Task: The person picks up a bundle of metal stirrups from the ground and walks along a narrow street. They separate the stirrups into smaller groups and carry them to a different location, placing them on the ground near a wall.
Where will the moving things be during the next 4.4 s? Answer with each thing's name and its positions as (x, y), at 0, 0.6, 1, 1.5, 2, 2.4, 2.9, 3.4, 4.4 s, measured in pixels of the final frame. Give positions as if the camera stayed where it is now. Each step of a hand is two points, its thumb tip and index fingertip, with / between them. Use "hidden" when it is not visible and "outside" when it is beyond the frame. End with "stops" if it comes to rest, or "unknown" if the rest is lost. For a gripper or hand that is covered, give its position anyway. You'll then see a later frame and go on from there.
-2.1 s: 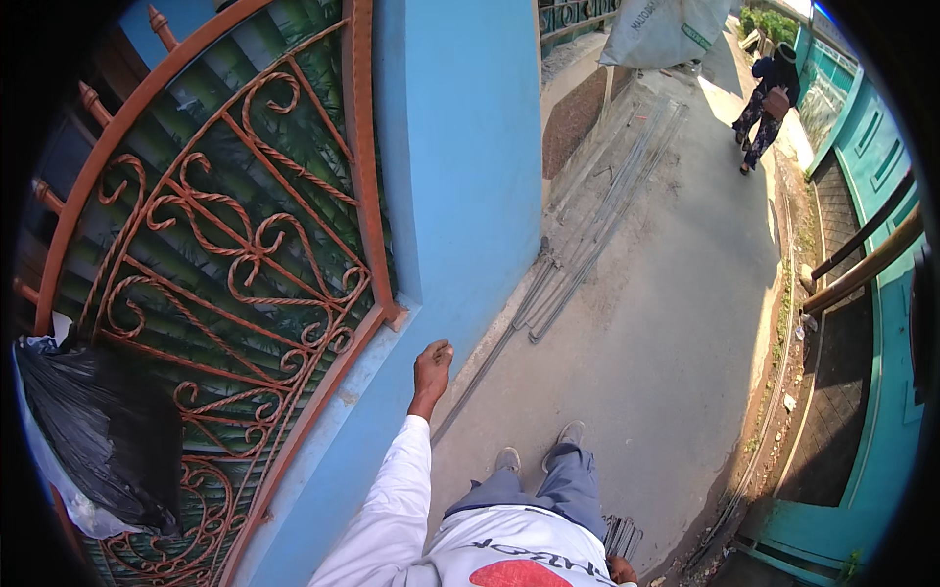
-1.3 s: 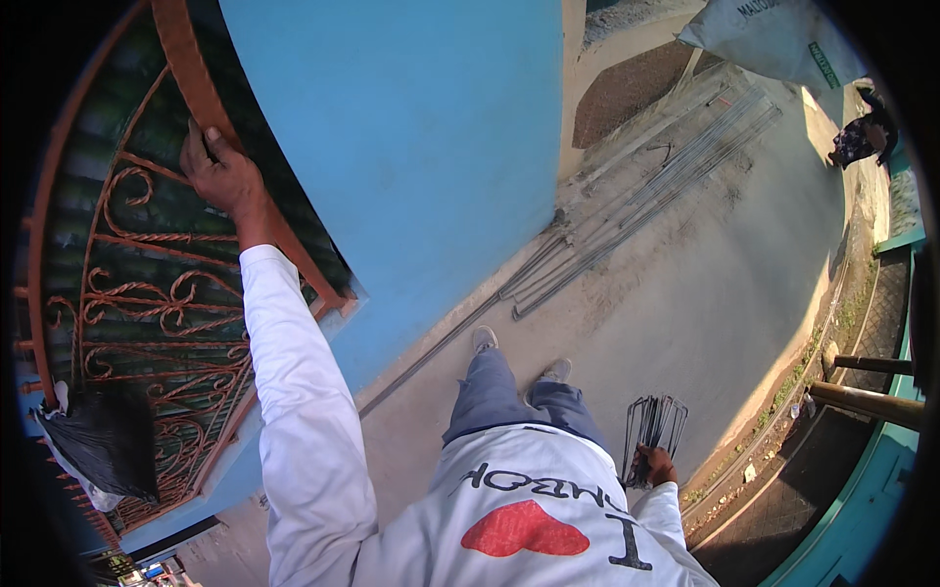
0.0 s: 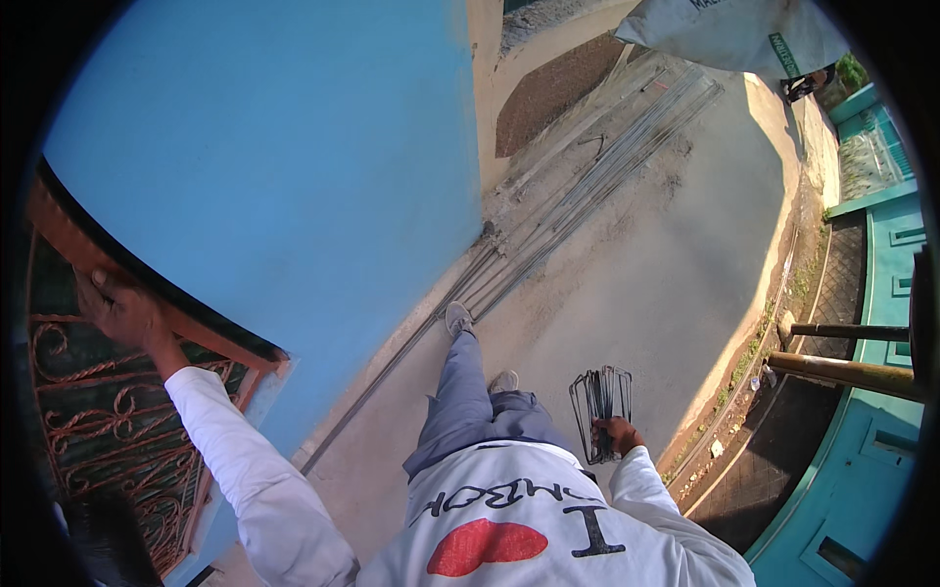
bundle of rectangular metal stirrups: (602, 412) (597, 423) (595, 432) (595, 421) (578, 386) (569, 383) (565, 406) (570, 428) (581, 383)
left hand: (98, 266)/(81, 262) (102, 259)/(84, 253) (105, 252)/(85, 247) (104, 260)/(84, 250) (122, 239)/(88, 245) (150, 293)/(132, 280) (406, 453)/(404, 450) (369, 462)/(372, 461) (372, 399)/(375, 398)
right hand: (595, 420)/(594, 426) (589, 433)/(587, 439) (587, 443)/(584, 452) (588, 433)/(589, 437) (570, 407)/(574, 411) (551, 398)/(555, 401) (567, 422)/(568, 425) (567, 443)/(569, 448) (574, 405)/(575, 410)

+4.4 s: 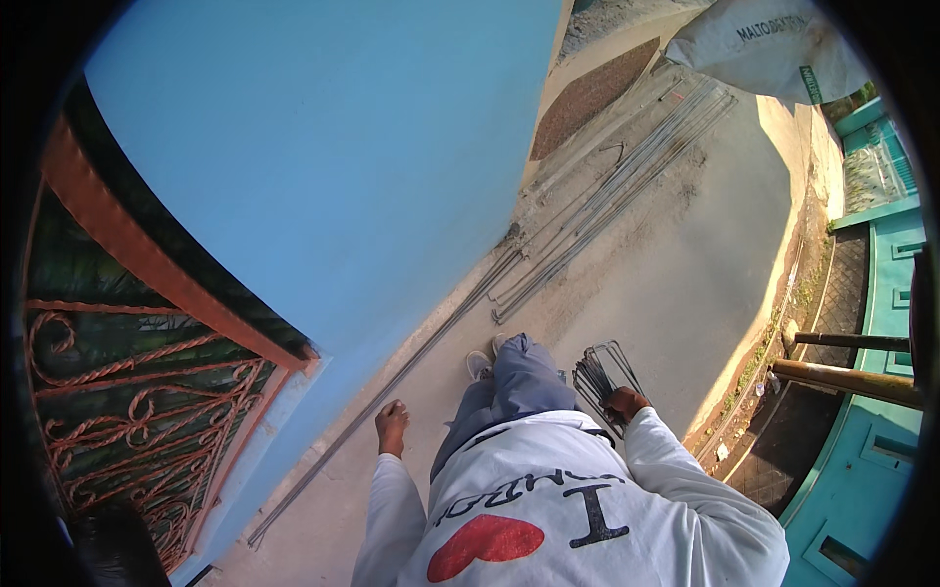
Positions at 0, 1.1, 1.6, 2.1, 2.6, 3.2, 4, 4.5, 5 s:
bundle of rectangular metal stirrups: (608, 383) (645, 333) (682, 334) (667, 352) (655, 323) (590, 343) (594, 355) (591, 367) (546, 363)
left hand: (401, 403)/(402, 402) (453, 381)/(454, 382) (472, 363)/(470, 366) (424, 393)/(424, 397) (519, 389)/(511, 394) (509, 455)/(504, 456) (587, 428)/(586, 424) (586, 429)/(587, 422) (590, 467)/(598, 463)
right hand: (602, 404)/(602, 409) (642, 354)/(644, 357) (678, 352)/(679, 355) (661, 365)/(662, 372) (652, 337)/(655, 340) (604, 359)/(610, 363) (602, 370)/(608, 372) (598, 382)/(604, 384) (556, 382)/(564, 382)

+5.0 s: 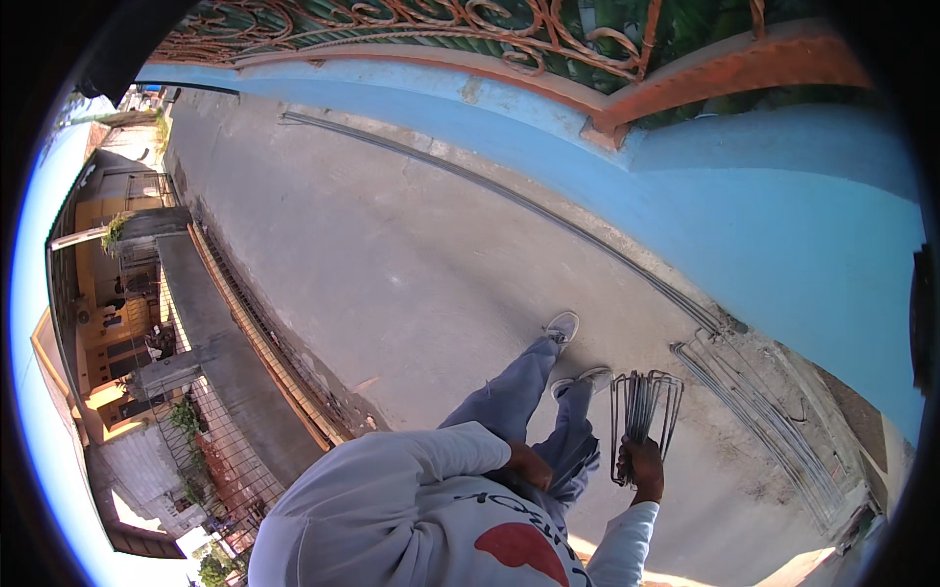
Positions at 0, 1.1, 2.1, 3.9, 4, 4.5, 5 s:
bundle of rectangular metal stirrups: (643, 423) (648, 377) (718, 378) (715, 378) (718, 383) (720, 376) (725, 403)
bundle of long hooked rebar rods: (514, 198) (514, 198) (603, 247) (582, 240) (570, 228) (587, 249) (612, 267)
left hand: (535, 493)/(536, 494) (612, 318)/(614, 309) (658, 281)/(662, 277) (672, 303)/(673, 301) (674, 312)/(675, 311) (672, 318)/(673, 316) (669, 319)/(672, 312)
right hand: (624, 437)/(624, 445) (633, 380)/(628, 384) (717, 383)/(714, 379) (720, 384)/(717, 380) (723, 393)/(721, 388) (724, 385)/(722, 381) (721, 398)/(716, 399)

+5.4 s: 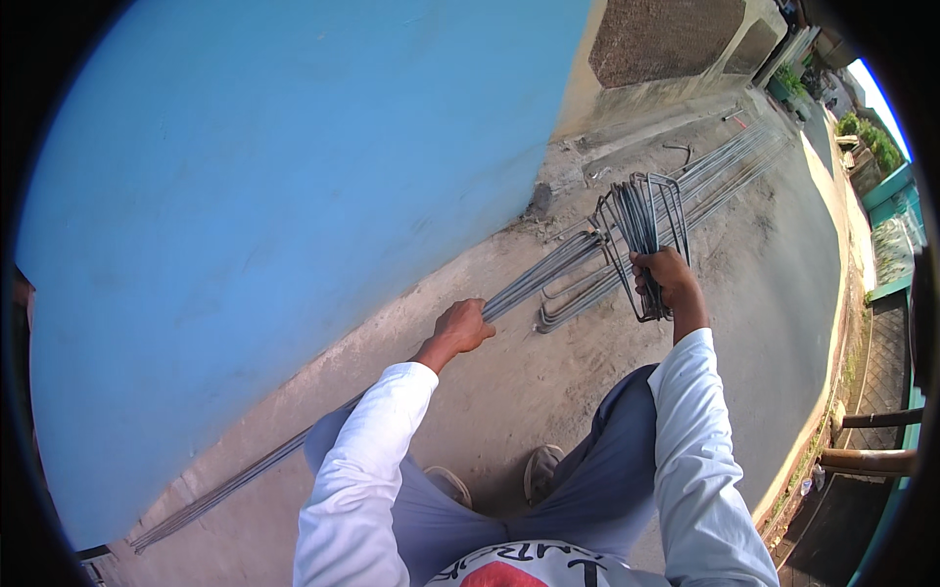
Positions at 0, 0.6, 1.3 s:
bundle of rectangular metal stirrups: (643, 242) (620, 247) (612, 249)
right hand: (631, 255)/(636, 265) (619, 252)/(615, 256) (614, 245)/(611, 251)

